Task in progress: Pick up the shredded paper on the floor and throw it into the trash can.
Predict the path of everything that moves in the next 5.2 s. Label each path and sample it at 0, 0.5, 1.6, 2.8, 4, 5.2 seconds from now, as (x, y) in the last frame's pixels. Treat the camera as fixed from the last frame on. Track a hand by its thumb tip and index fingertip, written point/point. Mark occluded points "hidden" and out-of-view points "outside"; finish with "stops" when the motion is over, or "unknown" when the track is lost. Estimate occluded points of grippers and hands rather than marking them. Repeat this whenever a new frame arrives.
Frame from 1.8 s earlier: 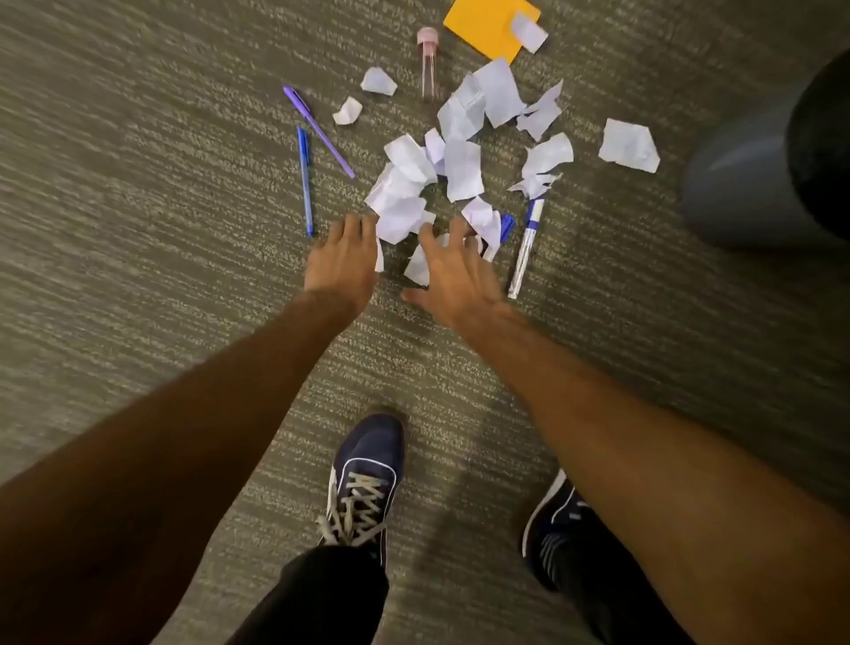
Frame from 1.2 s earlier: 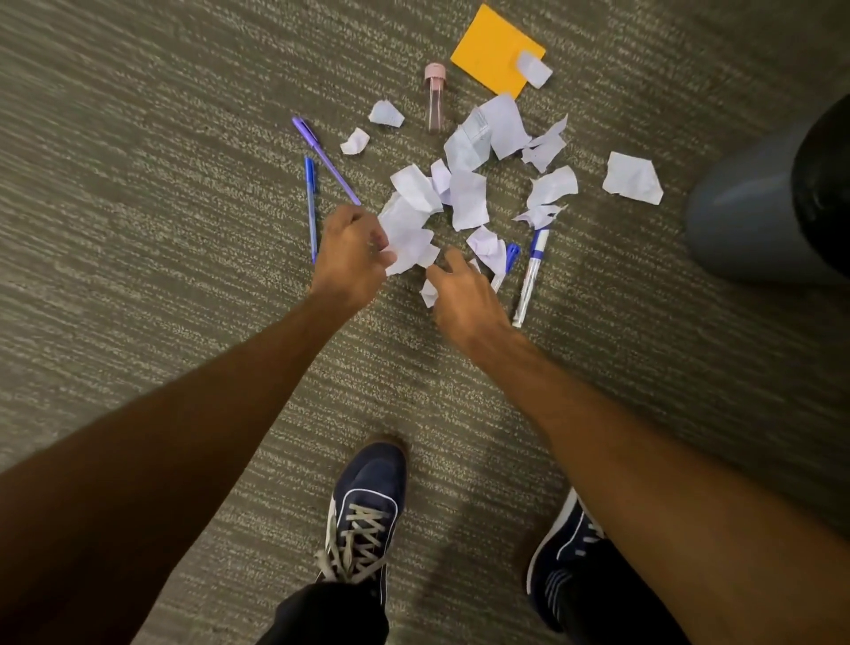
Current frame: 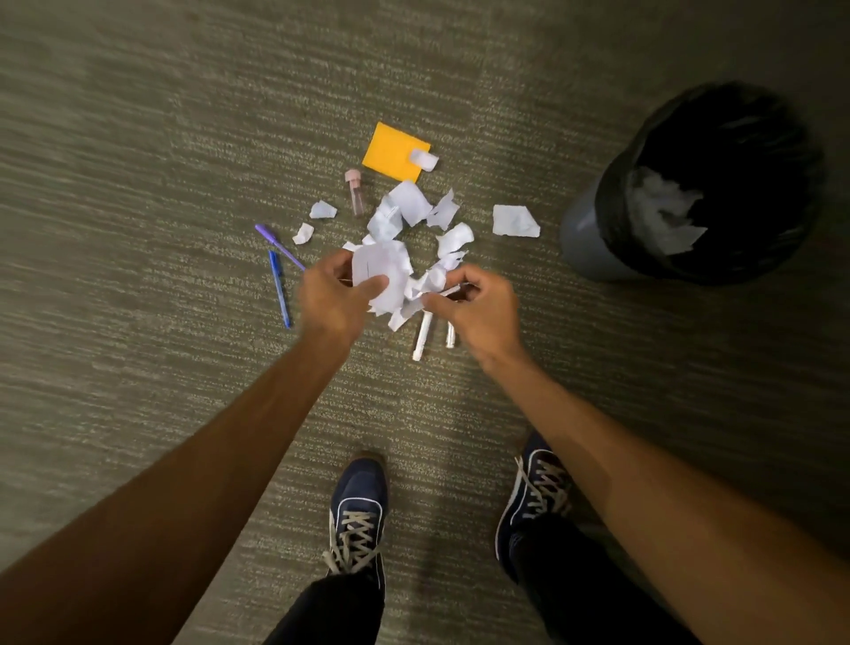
bunch of white paper scraps: (381, 274) (643, 181) hidden hidden hidden hidden
bunch of white paper scraps: (432, 283) (722, 195) hidden hidden hidden hidden
bunch of white paper scraps: (357, 256) (357, 256) (357, 256) (367, 254) (367, 234) (680, 190)
bunch of white paper scraps: (385, 222) (385, 222) (385, 222) (387, 238) (412, 250) (695, 219)
left hand: (384, 280)/(366, 259) (657, 191)/(646, 169) (658, 187)/(637, 132) (380, 281)/(353, 233) (370, 250)/(359, 221) (687, 197)/(684, 173)
right hand: (422, 302)/(439, 293) (710, 206)/(725, 214) (714, 213)/(726, 180) (393, 267)/(375, 208) (413, 252)/(423, 247) (732, 221)/(720, 218)

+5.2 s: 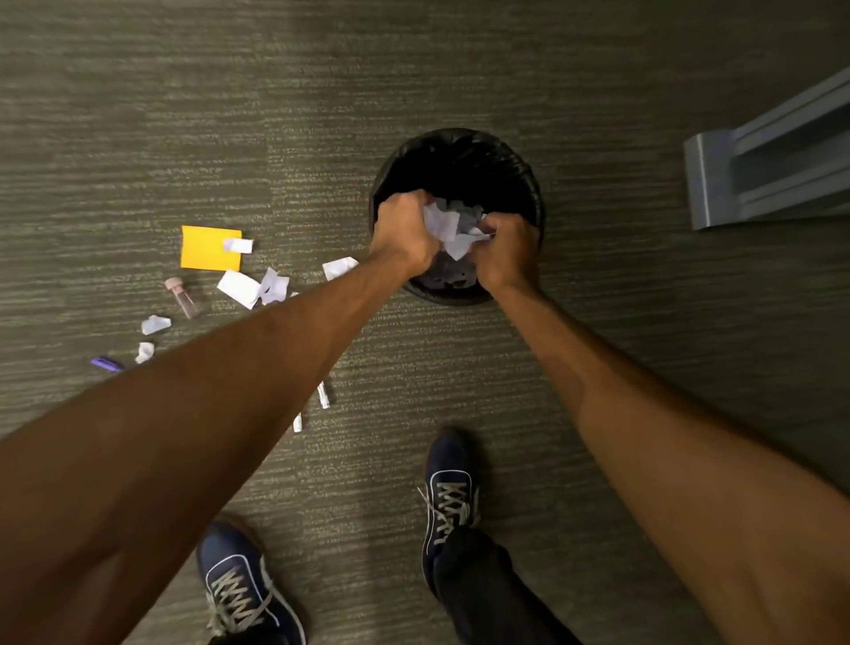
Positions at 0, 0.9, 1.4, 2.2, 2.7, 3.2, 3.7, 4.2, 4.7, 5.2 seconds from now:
bunch of white paper scraps: (254, 289) (254, 289) (254, 289) (256, 293) (259, 298) (239, 301) (223, 288) (340, 208) (436, 199) hidden
bunch of white paper scraps: (340, 267) (340, 267) (340, 267) (342, 290) (333, 297) (286, 319) (278, 306) (416, 243) (468, 234) hidden
left hand: (432, 235)/(426, 214) (270, 382)/(282, 357) (269, 384)/(224, 329) (280, 330)/(278, 297) (254, 322)/(260, 306) (236, 324)/(240, 314) (222, 314)/(230, 299) (343, 254)/(353, 234) (442, 260)/(446, 219) (393, 307)/(388, 278)
right hand: (484, 240)/(476, 238) (370, 288)/(349, 261) (329, 332)/(325, 296) (358, 299)/(338, 283) (325, 309)/(325, 291) (294, 329)/(288, 308) (286, 301)/(278, 291) (418, 240)/(431, 216) (475, 238)/(481, 205) (482, 250)/(470, 213)

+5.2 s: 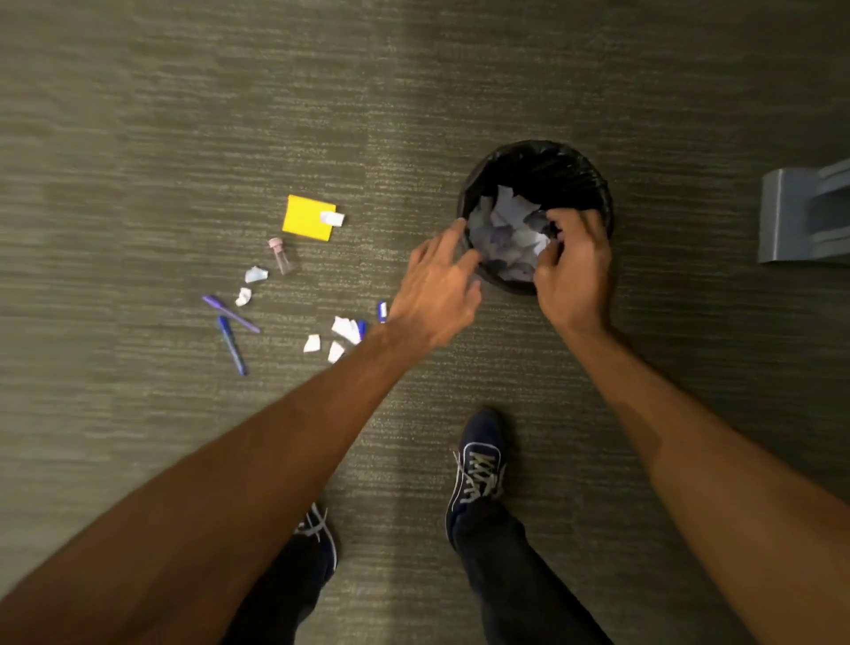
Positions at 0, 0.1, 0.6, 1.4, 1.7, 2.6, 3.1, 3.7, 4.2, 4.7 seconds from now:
bunch of small white paper scraps: (324, 347) (324, 347) (324, 347) (303, 335) (296, 331) (259, 286) (261, 289) (320, 255) (519, 213) (527, 221)
bunch of small white paper scraps: (345, 328) (345, 328) (345, 328) (335, 329) (333, 321) (333, 227) (337, 234) (358, 251) (549, 224) (543, 227)
left hand: (473, 284)/(472, 260) (427, 321)/(427, 299) (330, 400)/(321, 343) (312, 350)/(317, 332) (286, 334)/(291, 320) (255, 295)/(261, 284) (256, 296)/(261, 288) (332, 258)/(325, 252) (505, 220)/(515, 217) (515, 227)/(530, 219)
right hand: (557, 247)/(552, 215) (529, 268)/(524, 236) (373, 348)/(363, 328) (349, 327)/(331, 320) (344, 314)/(332, 316) (335, 226)/(335, 224) (340, 232)/(337, 226) (350, 254)/(359, 247) (565, 231)/(555, 218) (553, 219)/(546, 215)

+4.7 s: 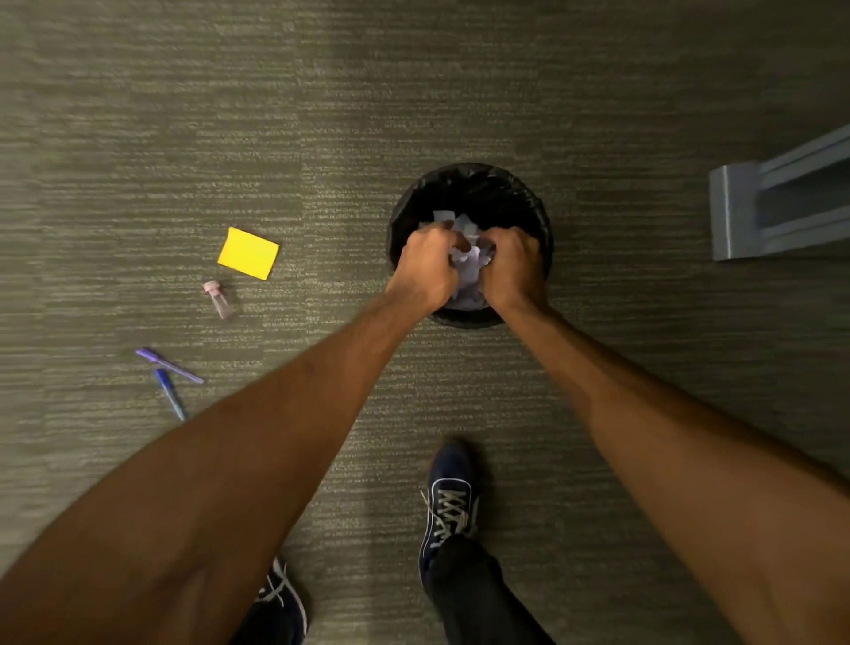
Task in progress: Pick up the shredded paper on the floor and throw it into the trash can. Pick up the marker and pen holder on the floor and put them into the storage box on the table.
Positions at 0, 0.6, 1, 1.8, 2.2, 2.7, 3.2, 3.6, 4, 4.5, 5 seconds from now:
clear tube with pink cap: (218, 299) (218, 299) (218, 299) (218, 299) (218, 299) (218, 299) (215, 295) (153, 311) outside hidden hidden
white marker with blue cap: (310, 392) (310, 392) (310, 392) (294, 380) (230, 378) (200, 369) (195, 365) (127, 379) outside hidden hidden
blue-capped marker with red logo: (334, 372) (334, 372) (334, 372) (303, 358) (231, 363) (204, 361) (198, 356) (134, 367) outside hidden hidden
left hand: (447, 260)/(462, 249) (271, 434)/(289, 413) (297, 430)/(268, 405) (298, 381)/(293, 382) (232, 379)/(232, 372) (205, 363)/(207, 357) (203, 359)/(198, 353) (137, 372)/(91, 336) outside unknown
right hand: (487, 248)/(480, 243) (351, 361)/(332, 336) (316, 408)/(321, 395) (304, 381)/(304, 374) (249, 389)/(234, 380) (224, 347)/(227, 341) (211, 306)/(221, 293) (148, 325)/(149, 278) outside unknown

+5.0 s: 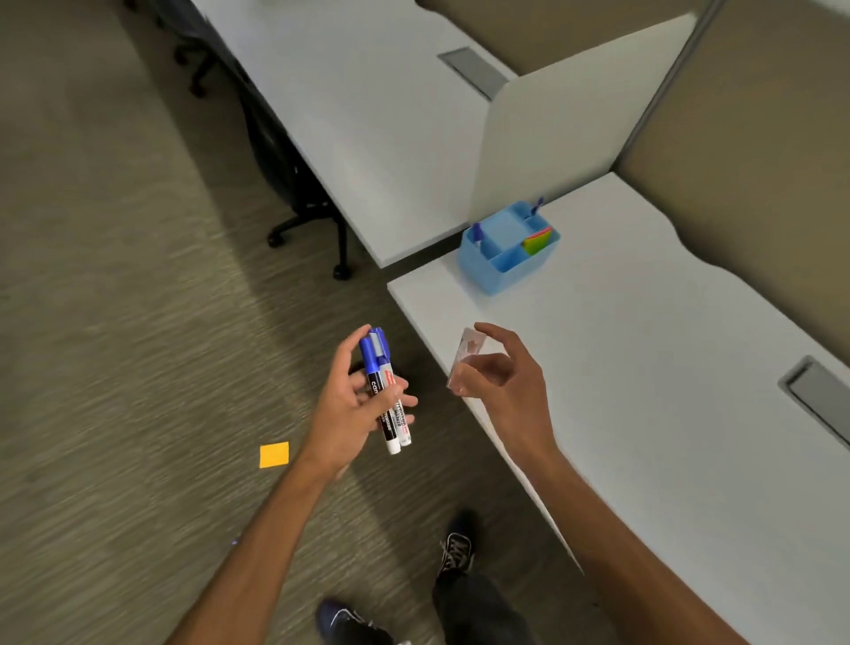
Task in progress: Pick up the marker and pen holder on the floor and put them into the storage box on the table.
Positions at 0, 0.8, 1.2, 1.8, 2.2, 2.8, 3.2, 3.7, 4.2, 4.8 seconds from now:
clear tube with pink cap: (466, 356) (573, 262) (568, 217) (547, 219) (541, 222) (537, 227) stops
white marker with blue cap: (380, 395) (509, 271) (509, 240) (502, 235) (493, 238) (494, 228) (495, 232) (499, 213) (478, 232) (479, 237)
blue-capped marker with red logo: (392, 386) (518, 268) (516, 238) (509, 234) (500, 237) (501, 227) (503, 233) (505, 219) (487, 233) (487, 235)
left hand: (401, 390)/(372, 328) (530, 269)/(511, 223) (528, 237)/(510, 206) (520, 230)/(503, 206) (511, 232)/(491, 211) (508, 228)/(491, 198) (511, 237)/(489, 201) (489, 215)/(465, 200) (461, 243)/(450, 225) (453, 246)/(431, 222)
right hand: (455, 366)/(476, 323) (567, 261)/(594, 246) (566, 217)/(583, 213) (544, 215)/(553, 213) (539, 218)/(545, 218) (523, 201)/(521, 202) (502, 220)/(502, 215) (500, 210)/(506, 206) (477, 236)/(483, 225) (482, 229)/(494, 216)

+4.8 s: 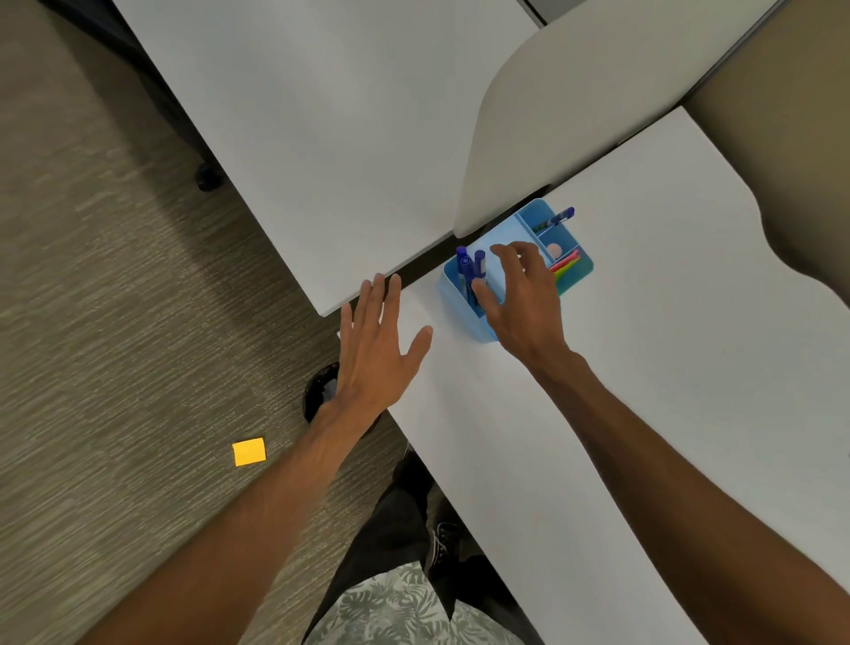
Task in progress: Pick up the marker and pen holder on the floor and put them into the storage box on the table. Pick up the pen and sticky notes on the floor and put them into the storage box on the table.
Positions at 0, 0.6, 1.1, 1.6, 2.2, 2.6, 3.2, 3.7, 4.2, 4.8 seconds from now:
yellow sticky note pad: (250, 451) (250, 451) (250, 451) (250, 451) (250, 451) (250, 451) (250, 451) (243, 453) (251, 451) (208, 512)
blue pen: hidden hidden hidden hidden (237, 566) (237, 566) (219, 555) (215, 539) (206, 527) (144, 580)
purple pen: hidden (229, 548) (229, 548) (229, 548) (229, 548) (229, 548) (232, 545) (214, 540) (208, 519) (151, 565)
left hand: (424, 325)/(389, 277) (310, 515)/(248, 472) outside outside (213, 617)/(187, 622) (247, 552)/(236, 564) (233, 534)/(230, 550) (225, 533)/(228, 533) (220, 514)/(223, 513) (174, 554)/(180, 552)
right hand: (473, 281)/(493, 250) (401, 459)/(404, 397) outside/(251, 583) outside/(136, 631) (223, 572)/(215, 547) (255, 519)/(249, 506) (253, 502)/(246, 491) (247, 463)/(240, 447) (251, 453)/(252, 449) (205, 524)/(198, 502)

